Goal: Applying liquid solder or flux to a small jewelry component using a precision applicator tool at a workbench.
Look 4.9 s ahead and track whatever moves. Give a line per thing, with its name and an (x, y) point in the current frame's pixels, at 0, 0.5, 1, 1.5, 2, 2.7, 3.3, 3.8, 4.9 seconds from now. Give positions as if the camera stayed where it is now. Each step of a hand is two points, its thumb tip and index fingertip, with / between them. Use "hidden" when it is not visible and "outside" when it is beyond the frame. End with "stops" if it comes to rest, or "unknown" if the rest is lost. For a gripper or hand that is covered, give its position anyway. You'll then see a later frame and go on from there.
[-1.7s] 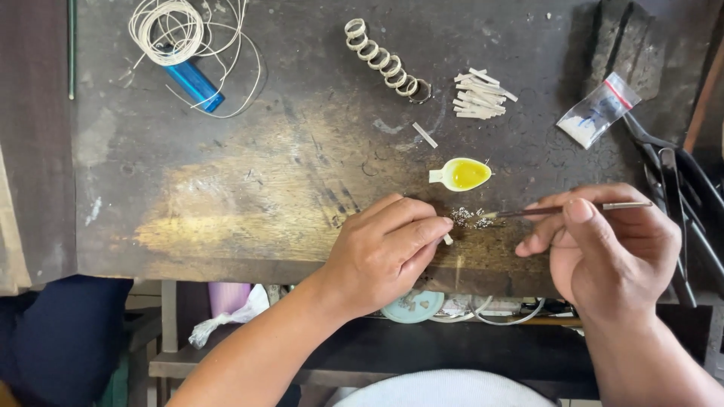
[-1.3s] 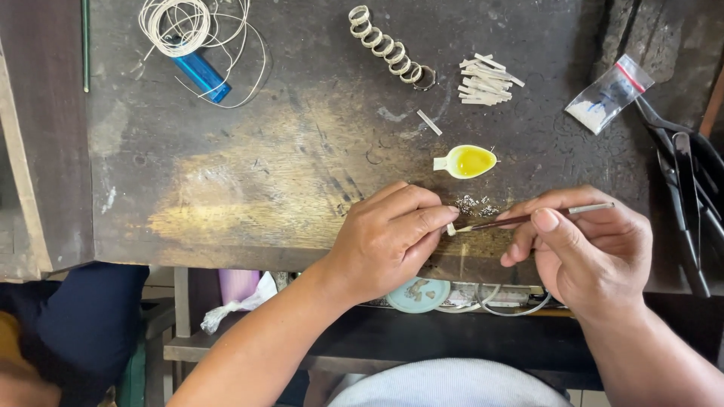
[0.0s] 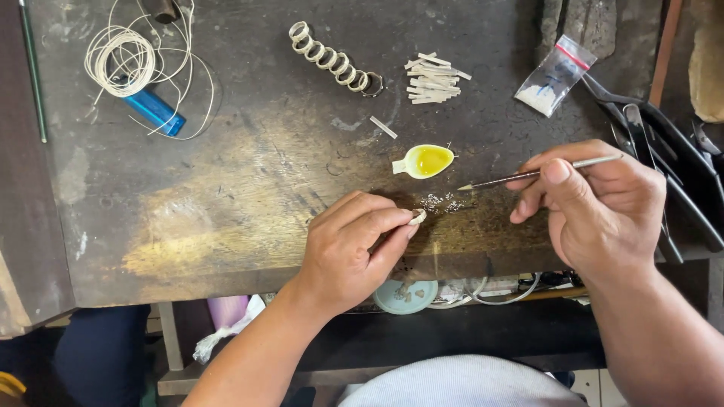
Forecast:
small silver ring: (417, 217) (414, 212) (398, 202) (402, 206) (404, 207) (404, 207) (404, 207) (404, 209) (412, 240)
thin dark red brush with silver end: (541, 172) (521, 180) (526, 178) (512, 185) (508, 185) (507, 185) (509, 182) (510, 183) (484, 214)
left hand: (415, 220)/(408, 218) (413, 220)/(405, 217) (397, 210)/(392, 208) (402, 213)/(397, 211) (403, 213)/(399, 211) (403, 212)/(398, 210) (402, 214)/(400, 210) (402, 214)/(400, 210) (405, 228)/(414, 227)
right hand: (549, 169)/(530, 167) (519, 167)/(512, 168) (523, 167)/(517, 170) (508, 173)/(503, 173) (505, 175)/(500, 175) (506, 175)/(500, 173) (507, 172)/(503, 173) (508, 174)/(505, 174) (492, 210)/(483, 214)

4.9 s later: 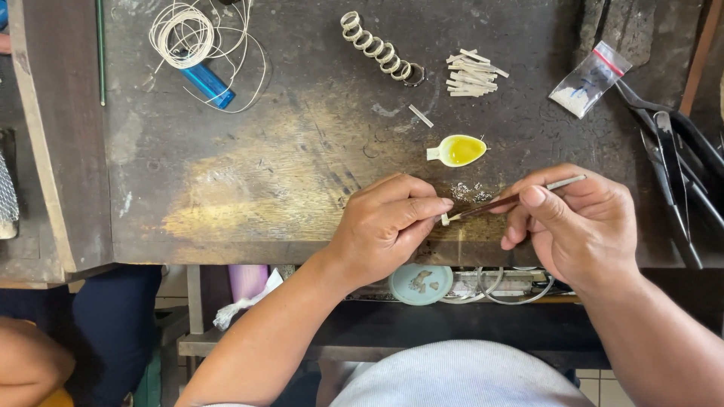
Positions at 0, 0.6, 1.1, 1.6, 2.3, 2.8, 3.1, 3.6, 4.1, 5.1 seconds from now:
small silver ring: (445, 217) (446, 219) (446, 220) (456, 210) stops
thin dark red brush with silver end: (517, 198) (517, 200) (519, 200) (548, 187) (536, 194) stops
left hand: (438, 208)/(449, 204) (439, 210)/(450, 206) (439, 211)/(452, 206) (455, 219)/(452, 216) (464, 221)/(458, 221) stops
right hand: (526, 193)/(515, 199) (522, 200)/(509, 198) (527, 206)/(514, 191) (561, 181)/(551, 187) (541, 190)/(530, 191) (542, 189)/(531, 192) (543, 188)/(535, 191) (535, 192)/(528, 192) stops

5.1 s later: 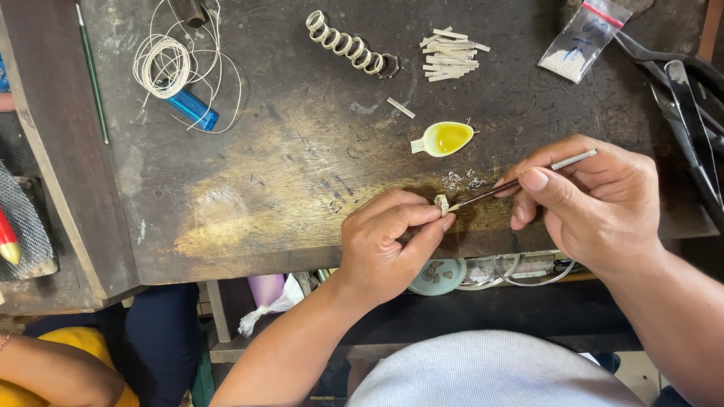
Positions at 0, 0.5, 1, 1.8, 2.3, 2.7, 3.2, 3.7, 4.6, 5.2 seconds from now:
small silver ring: (441, 205) (441, 204) (441, 204) (441, 204) (441, 203) (441, 203) (443, 203) (417, 183) (415, 181) (405, 182)
thin dark red brush with silver end: (523, 180) (521, 179) (521, 180) (522, 180) (523, 179) (524, 177) (524, 178) (535, 141) (520, 125) (494, 167)
left hand: (450, 215)/(441, 216) (449, 216)/(440, 217) (448, 216)/(441, 216) (450, 215)/(441, 216) (448, 214)/(440, 217) (449, 215)/(439, 216) (447, 215)/(440, 214) (424, 195)/(420, 195) (422, 192)/(414, 191) (418, 197)/(409, 203)
right hand: (523, 174)/(517, 174) (522, 176)/(516, 172) (522, 176)/(516, 174) (521, 175)/(517, 173) (524, 174)/(518, 172) (524, 173)/(519, 172) (529, 173)/(520, 173) (537, 135)/(533, 132) (519, 118)/(521, 119) (516, 166)/(502, 163)

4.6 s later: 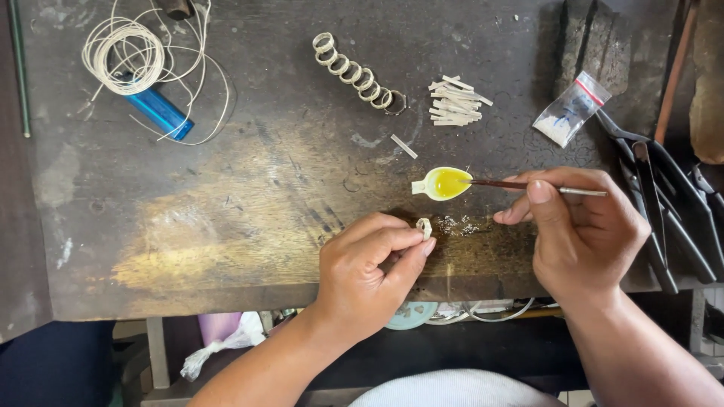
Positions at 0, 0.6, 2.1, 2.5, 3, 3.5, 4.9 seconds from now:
small silver ring: (424, 228) (417, 231) (428, 238) (427, 240) (428, 254) (430, 257) (445, 251)
thin dark red brush with silver end: (533, 187) (508, 225) (530, 187) (531, 187) (521, 229) (504, 231) (533, 213)
left hand: (430, 241)/(424, 240) (429, 247)/(420, 253) (415, 235)/(422, 229) (416, 234)/(424, 228) (422, 243)/(435, 242) (425, 245)/(437, 243) (446, 258)/(439, 261)
right hand: (535, 180)/(532, 180) (531, 228)/(517, 222) (529, 183)/(530, 182) (530, 181)/(530, 184) (536, 218)/(524, 229) (515, 225)/(505, 228) (528, 202)/(528, 207)

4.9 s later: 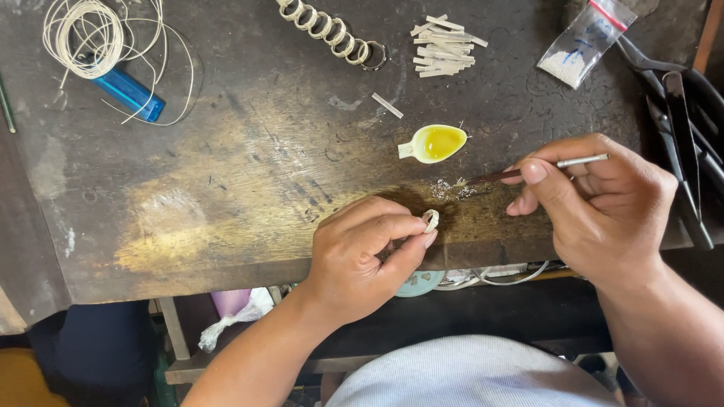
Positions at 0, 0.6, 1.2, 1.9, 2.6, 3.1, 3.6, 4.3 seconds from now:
thin dark red brush with silver end: (531, 171) (524, 191) (510, 193) (513, 195) (518, 194) (522, 192) (519, 195) (533, 188)
right hand: (524, 159)/(525, 165) (534, 185)/(528, 190) (517, 192)/(510, 188) (519, 194)/(510, 189) (527, 189)/(516, 191) (533, 185)/(523, 191) (527, 192)/(515, 191) (545, 181)/(532, 185)

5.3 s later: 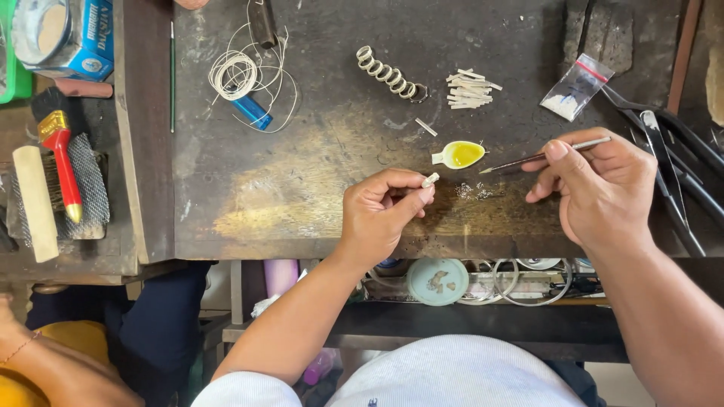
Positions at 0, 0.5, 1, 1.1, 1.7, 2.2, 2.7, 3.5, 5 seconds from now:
small silver ring: (430, 181) (432, 181) (434, 177) (435, 179) (438, 181) (439, 180) (439, 179) (443, 186) (452, 190)
thin dark red brush with silver end: (544, 155) (545, 154) (545, 158) (543, 158) (528, 137) (521, 129) (522, 128) (537, 146) (516, 165)
left hand: (430, 195)/(425, 186) (430, 193)/(429, 186) (432, 184)/(430, 184) (434, 187)/(433, 187) (434, 188)/(433, 188) (437, 185)/(435, 186) (436, 185)/(435, 185) (438, 191)/(436, 191) (441, 192)/(446, 192)
right hand: (550, 141)/(545, 157) (550, 142)/(546, 157) (549, 147)/(548, 158) (548, 147)/(545, 158) (533, 130)/(531, 138) (525, 122)/(521, 134) (524, 121)/(523, 131) (543, 137)/(539, 145) (518, 159)/(512, 165)

